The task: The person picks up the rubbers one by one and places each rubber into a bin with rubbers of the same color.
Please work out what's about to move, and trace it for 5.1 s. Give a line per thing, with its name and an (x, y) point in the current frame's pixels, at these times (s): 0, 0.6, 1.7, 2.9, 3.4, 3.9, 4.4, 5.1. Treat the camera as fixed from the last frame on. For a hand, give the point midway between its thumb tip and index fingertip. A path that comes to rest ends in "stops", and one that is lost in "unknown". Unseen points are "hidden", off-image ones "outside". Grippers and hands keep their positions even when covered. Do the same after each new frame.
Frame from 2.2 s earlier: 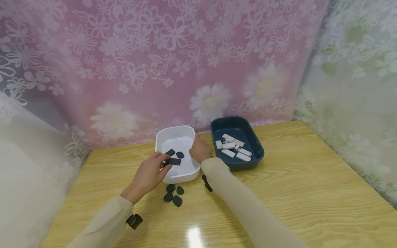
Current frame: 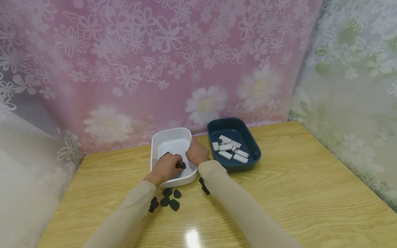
black rubber: (165, 202) (165, 202) (165, 202) (166, 201) (161, 204) (148, 187) (158, 167) (176, 155)
left hand: (186, 167) (187, 167) (168, 190) (172, 203) (171, 203) (158, 187) (168, 168) (182, 157)

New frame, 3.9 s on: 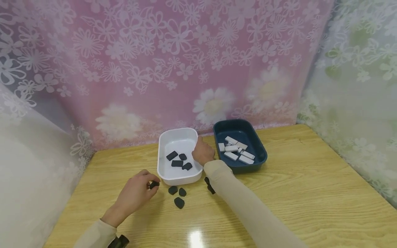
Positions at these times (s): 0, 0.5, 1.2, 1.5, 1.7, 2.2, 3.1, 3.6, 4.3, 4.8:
black rubber: (154, 184) (164, 165) (182, 155) (184, 155) (187, 156) (188, 160) stops
left hand: (164, 185) (174, 167) (188, 156) (192, 157) (194, 158) (194, 160) (177, 167) (185, 191) (188, 204) (186, 203)

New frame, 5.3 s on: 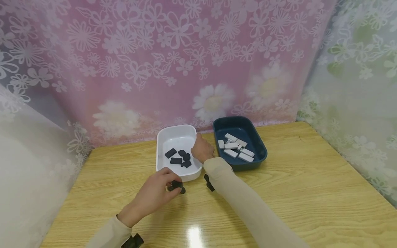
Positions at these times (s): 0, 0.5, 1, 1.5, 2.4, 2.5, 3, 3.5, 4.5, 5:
black rubber: (176, 185) (172, 160) (174, 150) (175, 152) (177, 154) stops
left hand: (185, 187) (181, 163) (182, 152) (182, 155) (182, 157) (182, 156) (177, 164) (188, 189) (186, 190) (188, 196)

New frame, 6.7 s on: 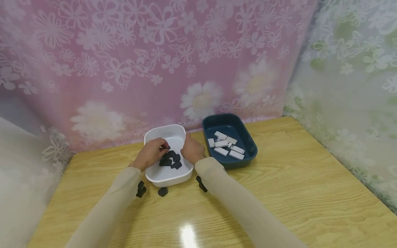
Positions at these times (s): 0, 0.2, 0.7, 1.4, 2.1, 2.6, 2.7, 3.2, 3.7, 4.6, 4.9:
black rubber: (163, 192) (163, 192) (163, 192) (163, 192) (163, 192) (163, 191) (163, 191) (161, 192) (162, 201) (160, 168) (166, 153)
left hand: (173, 149) (172, 150) (172, 150) (153, 159) (165, 194) (172, 197) (172, 196) (169, 198) (168, 202) (169, 170) (174, 154)

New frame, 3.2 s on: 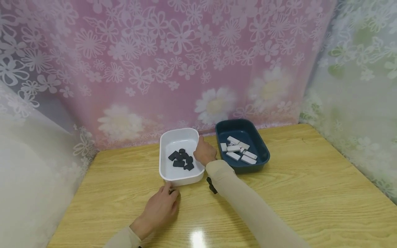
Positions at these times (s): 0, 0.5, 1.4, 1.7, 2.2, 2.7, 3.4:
black rubber: (174, 192) (174, 200) (174, 168) (180, 154) (183, 149) (183, 154) (183, 158)
left hand: (181, 197) (180, 201) (182, 170) (187, 155) (190, 149) (189, 155) (189, 159)

